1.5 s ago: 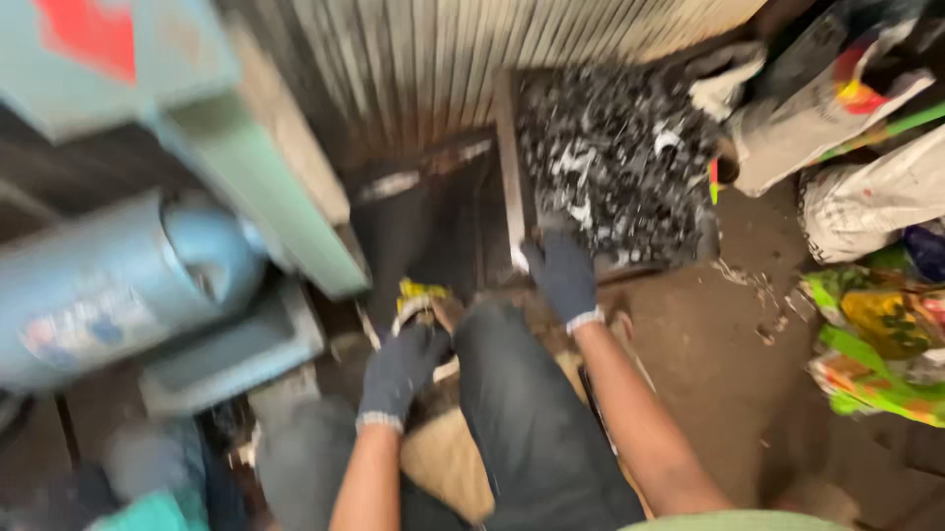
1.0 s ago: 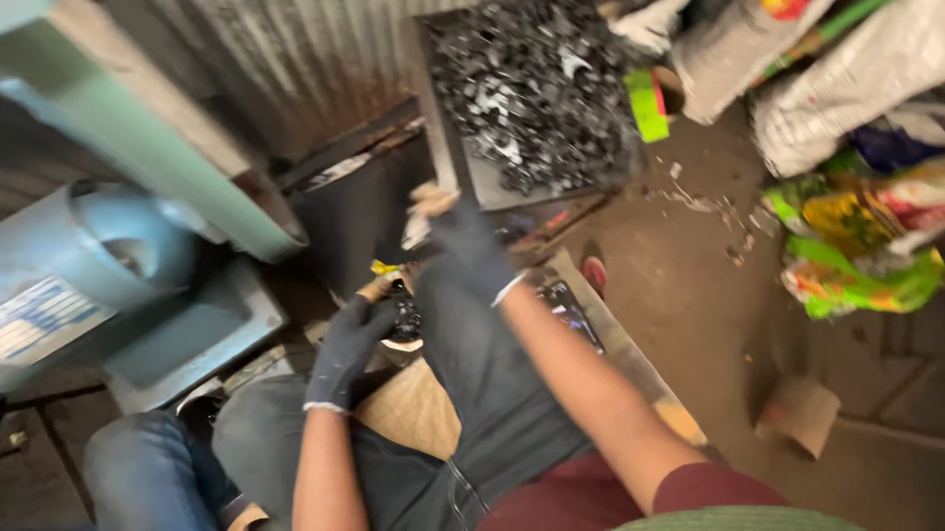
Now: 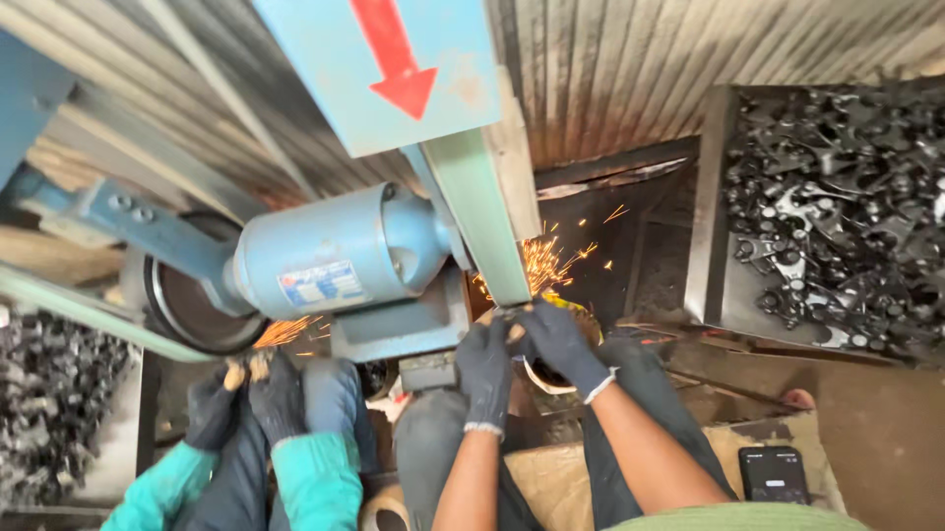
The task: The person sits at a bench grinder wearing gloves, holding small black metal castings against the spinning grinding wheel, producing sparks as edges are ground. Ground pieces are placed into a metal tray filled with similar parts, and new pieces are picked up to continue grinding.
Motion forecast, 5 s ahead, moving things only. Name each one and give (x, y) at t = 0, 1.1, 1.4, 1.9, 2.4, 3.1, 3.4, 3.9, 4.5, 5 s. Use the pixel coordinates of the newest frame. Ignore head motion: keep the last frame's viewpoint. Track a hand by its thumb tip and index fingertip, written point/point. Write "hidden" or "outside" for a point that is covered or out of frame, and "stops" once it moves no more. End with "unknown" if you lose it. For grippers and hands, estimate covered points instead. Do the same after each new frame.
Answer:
small black metal fork casting: (512, 313) (573, 322) (549, 329) (546, 313) (552, 333) (535, 344) (533, 320) (544, 319) (548, 328) (548, 372)
left hand: (497, 325)/(496, 337) (561, 334)/(545, 342) (536, 330)/(537, 318) (538, 314)/(532, 334) (541, 353)/(536, 333) (520, 347)/(516, 325) (526, 333)/(521, 341) (542, 329)/(534, 332) (532, 343)/(531, 329) (534, 369)/(544, 368)
right hand: (523, 312)/(517, 315) (584, 334)/(582, 312) (555, 329)/(561, 323) (558, 319)/(552, 317) (560, 336)/(551, 328) (549, 346)/(546, 355) (541, 323)/(543, 332) (562, 316)/(555, 319) (553, 345)/(556, 329) (550, 398)/(534, 356)

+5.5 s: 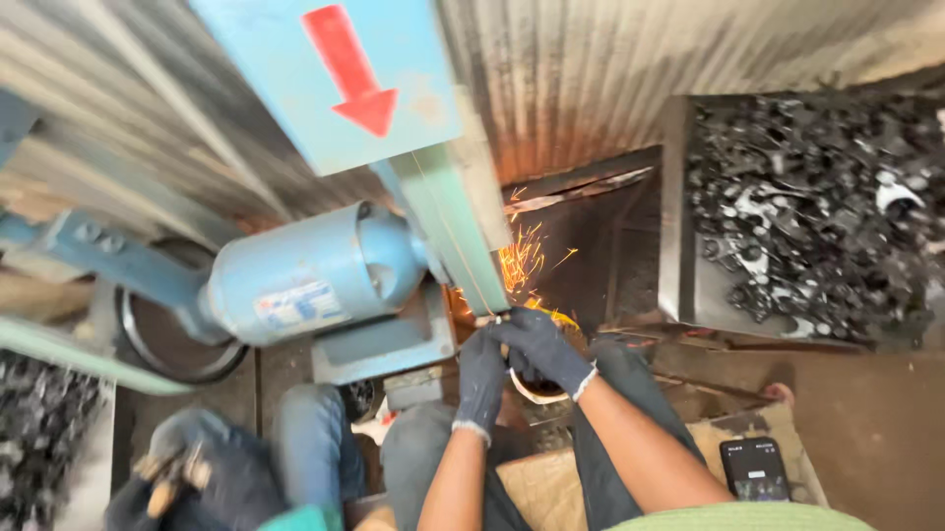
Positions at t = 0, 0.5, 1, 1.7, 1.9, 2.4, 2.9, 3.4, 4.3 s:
small black metal fork casting: (496, 320) (511, 331) (510, 331) (506, 340) (506, 342) (504, 343) (509, 343) (508, 325) (522, 306)
left hand: (490, 334)/(503, 338) (501, 338)/(502, 342) (503, 336)/(502, 342) (494, 337)/(506, 333) (495, 340)/(504, 327) (494, 344)/(497, 318) (500, 347)/(511, 342) (499, 338)/(509, 336) (509, 334)/(517, 316)
right hand: (494, 330)/(484, 328) (510, 348)/(501, 320) (510, 354)/(498, 323) (503, 361)/(492, 332) (506, 367)/(498, 335) (500, 366)/(505, 321) (503, 360)/(491, 339) (504, 350)/(493, 326) (533, 300)/(530, 283)

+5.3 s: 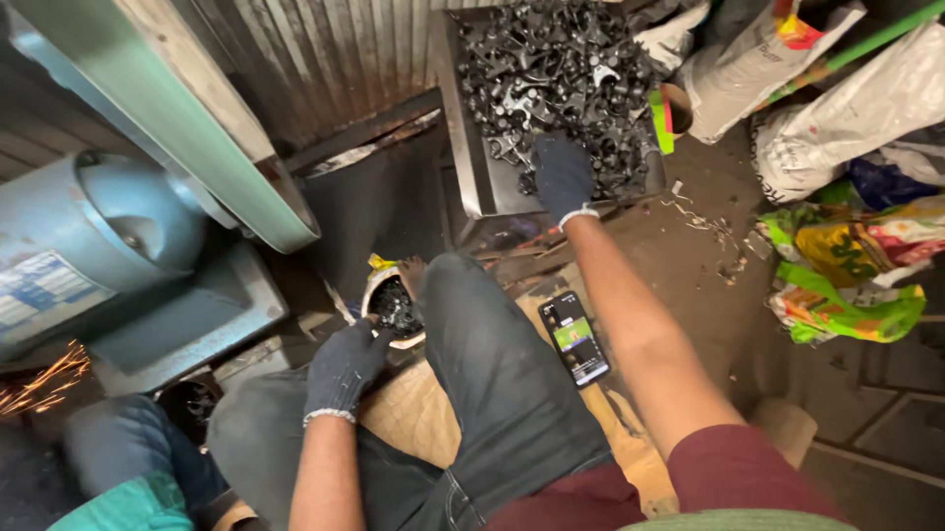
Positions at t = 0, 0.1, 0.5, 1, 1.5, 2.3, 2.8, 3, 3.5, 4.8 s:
small black metal fork casting: hidden hidden hidden hidden hidden hidden (501, 179) (493, 177) (367, 314) (361, 305)
left hand: (392, 325)/(377, 320) (395, 326)/(381, 320) (436, 331)/(429, 311) (432, 343)/(420, 324) (427, 345)/(417, 331) (429, 343)/(422, 331) (423, 340)/(408, 331) (414, 324)/(404, 306) (361, 326)/(360, 305) (352, 326)/(332, 293)
right hand: (540, 155)/(541, 149) (541, 155)/(542, 153) (520, 192)/(519, 175) (513, 189)/(507, 176) (493, 189)/(495, 173) (493, 197)/(494, 172) (507, 175)/(515, 153) (496, 172)/(504, 150) (376, 321)/(369, 301) (375, 310)/(371, 312)

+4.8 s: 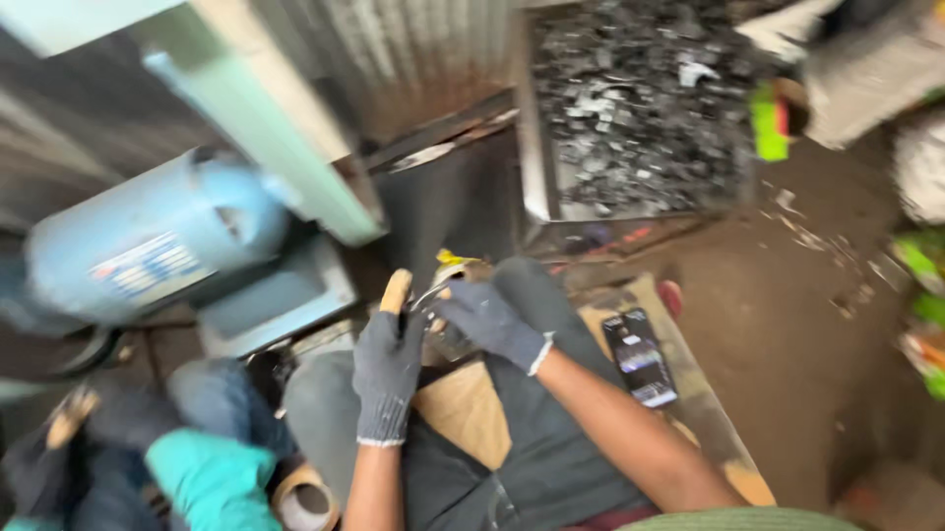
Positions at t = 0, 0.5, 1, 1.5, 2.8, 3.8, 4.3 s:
small black metal fork casting: (425, 299) (377, 267) (417, 260) (422, 233) (410, 259) (404, 250) (419, 244)
left hand: (415, 319)/(400, 286) (368, 280)/(373, 291) (400, 266)/(394, 253) (405, 246)/(404, 260) (396, 275)/(390, 261) (395, 255)/(393, 261) (407, 254)/(406, 257)
right hand: (438, 305)/(434, 307) (391, 266)/(385, 273) (427, 266)/(426, 265) (425, 243)/(420, 232) (413, 258)/(411, 265) (413, 242)/(410, 249) (428, 256)/(430, 234)

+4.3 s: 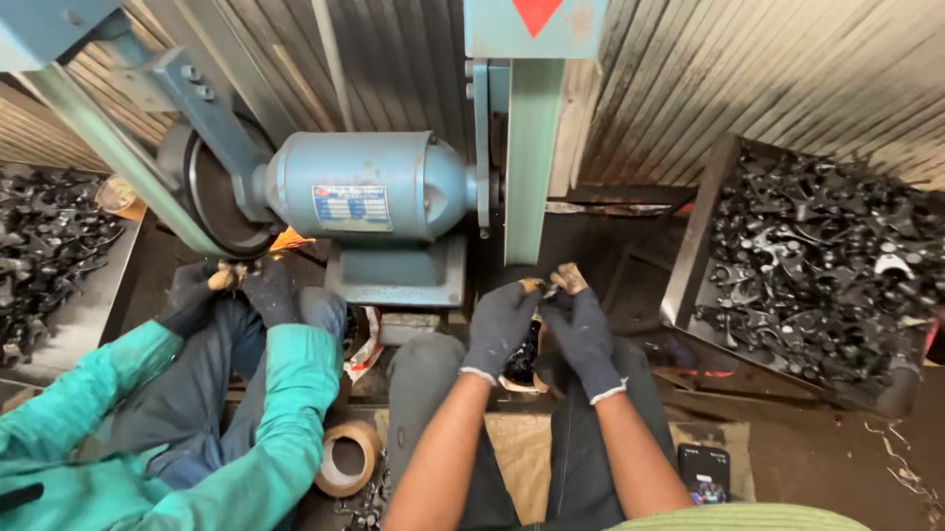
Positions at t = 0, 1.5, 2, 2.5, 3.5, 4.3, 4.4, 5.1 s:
small black metal fork casting: (548, 291) (518, 282) (531, 309) (522, 286) hidden hidden hidden hidden
small black metal fork casting: hidden hidden hidden hidden hidden (559, 340) (544, 351) (520, 305)
left hand: (537, 294)/(531, 295) (513, 292)/(517, 288) (516, 305)/(519, 314) (507, 292)/(511, 297) (528, 302)/(519, 289) (547, 350)/(551, 325) (538, 349)/(542, 327) (503, 307)/(494, 309)
right hand: (550, 304)/(559, 286) (517, 298)/(509, 284) (521, 329)/(514, 295) (516, 304)/(508, 288) (622, 290)/(626, 269) (566, 337)/(575, 330) (546, 341)/(548, 332) (522, 299)/(512, 299)

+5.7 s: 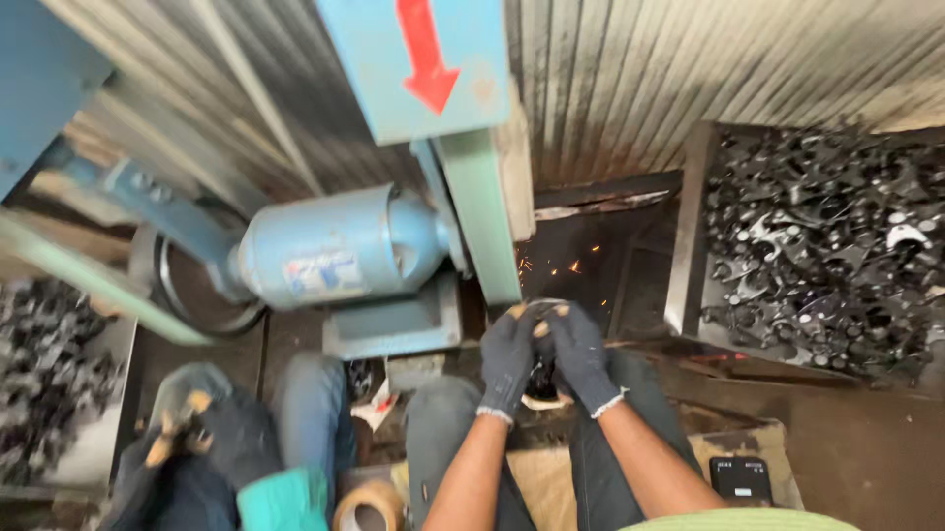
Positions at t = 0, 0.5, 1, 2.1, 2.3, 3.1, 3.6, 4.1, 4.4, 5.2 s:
small black metal fork casting: (542, 307) (512, 312) (534, 327) (533, 322) (523, 336) (508, 308) (517, 308) (527, 346) (530, 357) (512, 308)
left hand: (527, 313)/(530, 308) (502, 314)/(501, 316) (525, 333)/(520, 323) (519, 340)/(518, 322) (507, 334)/(511, 316) (506, 319)/(503, 326) (515, 313)/(511, 331) (515, 344)/(509, 337) (521, 358)/(530, 359) (505, 318)/(513, 325)
right hand: (549, 314)/(544, 312) (523, 313)/(516, 313) (542, 339)/(542, 330) (536, 325)/(528, 326) (539, 332)/(532, 335) (517, 311)/(518, 313) (535, 303)/(530, 302) (531, 363)/(530, 332) (528, 380)/(514, 350) (509, 322)/(496, 310)

